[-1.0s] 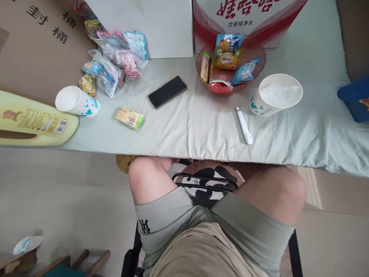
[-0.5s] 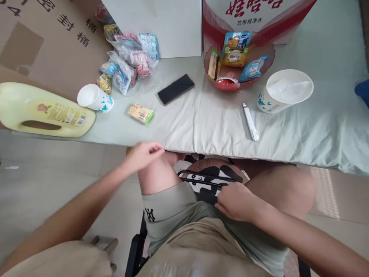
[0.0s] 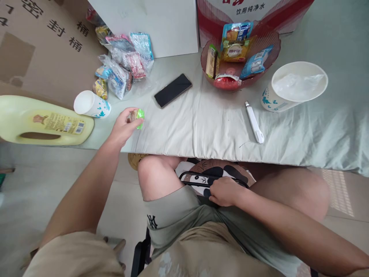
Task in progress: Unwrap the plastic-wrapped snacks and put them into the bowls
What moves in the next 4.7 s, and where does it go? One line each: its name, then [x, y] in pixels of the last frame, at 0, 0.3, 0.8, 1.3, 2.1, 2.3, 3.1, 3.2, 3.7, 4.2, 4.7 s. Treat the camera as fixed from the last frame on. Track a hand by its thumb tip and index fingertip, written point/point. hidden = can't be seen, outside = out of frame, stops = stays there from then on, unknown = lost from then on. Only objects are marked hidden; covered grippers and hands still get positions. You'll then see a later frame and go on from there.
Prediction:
green-edged cracker packet: [136, 118] [163, 132] [193, 134] [196, 132] [195, 132] [190, 129] [195, 130] [193, 134] [202, 142] [212, 133] [216, 133]
clear plastic wrap: [136, 118] [164, 132] [193, 134] [198, 132] [196, 133] [191, 129] [197, 132] [195, 135] [204, 143] [210, 132] [211, 133]
white utility knife: [254, 123] [254, 123] [254, 121] [241, 119] [214, 134] [213, 135] [247, 122] stops
left hand: [144, 120]/[142, 112] [136, 123]/[168, 121] [193, 142]/[189, 125] [196, 139]/[190, 120] [196, 138]/[188, 118] [193, 135]/[182, 117] [197, 142]/[190, 122] [195, 141]/[184, 120] [198, 142]/[198, 131] [183, 130]/[181, 122] [181, 129]/[183, 131]
right hand: [210, 196]/[215, 194] [204, 192]/[211, 195] [254, 146]/[254, 141] [251, 130]/[245, 127] [226, 146]/[217, 138] [228, 146]/[218, 139] [260, 132]/[254, 126] [262, 133]/[257, 123] [217, 152]/[214, 143] [255, 134]/[251, 127] [261, 134]/[255, 129]

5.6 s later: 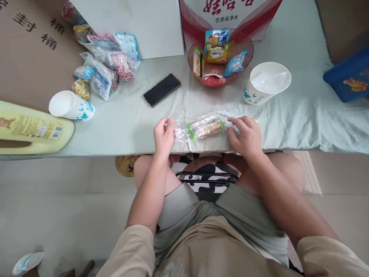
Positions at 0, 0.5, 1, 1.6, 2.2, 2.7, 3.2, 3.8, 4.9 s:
green-edged cracker packet: [206, 127] [205, 127] [206, 128] [215, 133] [258, 107] [250, 57] [244, 24] [230, 33] [230, 33]
clear plastic wrap: [201, 129] [199, 130] [198, 138] [200, 146] [193, 140] [201, 134] [202, 127] [202, 130] [204, 135]
left hand: [173, 117]/[173, 124] [177, 125]/[174, 129] [176, 122]/[173, 128] [179, 120]/[184, 127] [163, 119]/[165, 126] [167, 119]/[169, 126] [169, 118]/[170, 126] [165, 117]/[167, 127] [183, 139]/[184, 137]
right hand: [229, 127]/[226, 121] [225, 137]/[225, 137] [221, 147]/[220, 150] [214, 140]/[210, 127] [252, 111]/[252, 109] unknown

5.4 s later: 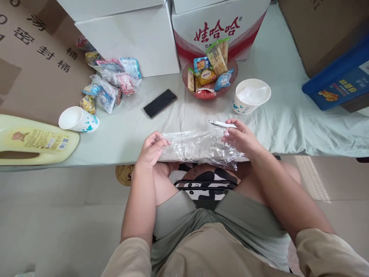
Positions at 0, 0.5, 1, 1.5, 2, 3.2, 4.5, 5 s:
clear plastic wrap: [199, 146] [201, 145] [197, 168] [196, 138] [196, 138] [196, 142] [199, 146] [211, 127]
left hand: [166, 140]/[160, 141] [166, 135]/[159, 132] [191, 151]/[191, 139] [168, 133]/[175, 122] [180, 131]/[189, 133] [186, 149]/[184, 151] [188, 148]/[186, 145] [185, 140]/[181, 139]
right hand: [225, 130]/[227, 125] [235, 127]/[232, 120] [201, 163]/[193, 144] [205, 141]/[210, 145] [205, 143]/[209, 124] [207, 147]/[210, 150] [207, 144]/[213, 141] [214, 136]/[220, 139]

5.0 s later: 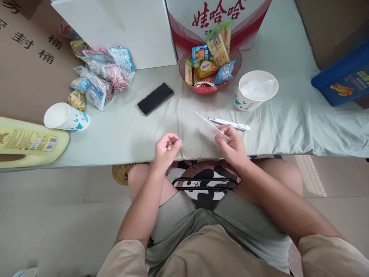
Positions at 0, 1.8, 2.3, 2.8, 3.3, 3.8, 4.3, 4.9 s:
clear plastic wrap: [212, 126] hidden [245, 91] stops
red snack packet: [115, 76] [115, 76] [115, 76] [115, 76] [118, 76] [119, 79] [166, 118] [198, 131]
clear plastic wrap: [116, 80] [116, 80] [116, 80] [116, 80] [120, 82] [124, 85] [179, 119] [206, 128]
left hand: [182, 140]/[179, 139] [189, 145]/[197, 152] [188, 146]/[197, 154] [170, 138]/[181, 145] [120, 79]/[115, 72] [128, 87]/[116, 77] [156, 104]/[165, 106] [198, 132]/[191, 126]

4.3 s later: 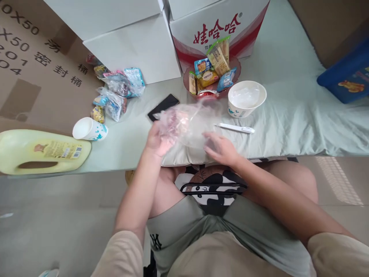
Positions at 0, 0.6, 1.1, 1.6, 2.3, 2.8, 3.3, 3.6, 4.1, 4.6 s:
white utility knife: [236, 128] [236, 128] [236, 128] [236, 128] [226, 125] [217, 127] [204, 135] [205, 137] [224, 125] [232, 131]
red snack packet: [172, 125] [202, 134] [198, 135] [202, 128] [185, 123] [185, 125] [188, 126] [169, 120] [199, 133] [199, 131]
clear plastic wrap: [184, 125] [209, 131] [198, 134] [199, 135] [187, 126] [186, 127] [191, 126] [170, 121] [201, 134] [190, 130]
left hand: [163, 114]/[172, 115] [202, 137]/[196, 131] [203, 137]/[198, 135] [190, 134]/[190, 129] [186, 128]/[183, 120] [193, 133]/[179, 121] [197, 136]/[180, 122] [174, 125]/[165, 120] [199, 141]/[191, 126] [178, 128]/[173, 126]
right hand: [205, 148]/[201, 137] [216, 129]/[210, 116] [204, 142]/[198, 126] [205, 142]/[194, 137] [227, 129]/[226, 121] [218, 131]/[213, 135] [207, 140]/[201, 144] [209, 140]/[206, 145] [227, 129]/[222, 123] [223, 129]/[219, 129]

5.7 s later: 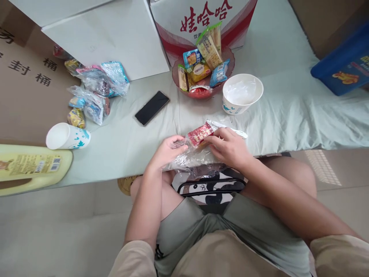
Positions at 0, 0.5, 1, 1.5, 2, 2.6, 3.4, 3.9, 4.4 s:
red snack packet: [200, 135] [203, 143] [224, 131] [198, 70] [202, 75] [200, 67] [205, 73] stops
clear plastic wrap: [190, 155] [191, 158] [195, 146] [192, 145] [191, 144] [194, 143] [192, 144] [180, 148] [191, 145]
left hand: [191, 145]/[185, 142] [182, 132]/[181, 142] [172, 129]/[172, 140] [172, 129]/[172, 141] [174, 127]/[171, 139] [177, 127]/[172, 139] [174, 125]/[175, 137] [140, 122]/[142, 128] [191, 157]/[190, 157]
right hand: [211, 143]/[205, 140] [203, 150]/[198, 135] [214, 139]/[218, 124] [199, 88]/[199, 62] [201, 75]/[211, 69] [203, 65]/[208, 65] [204, 123]/[192, 117] [207, 153]/[201, 139] [208, 152]/[203, 138]

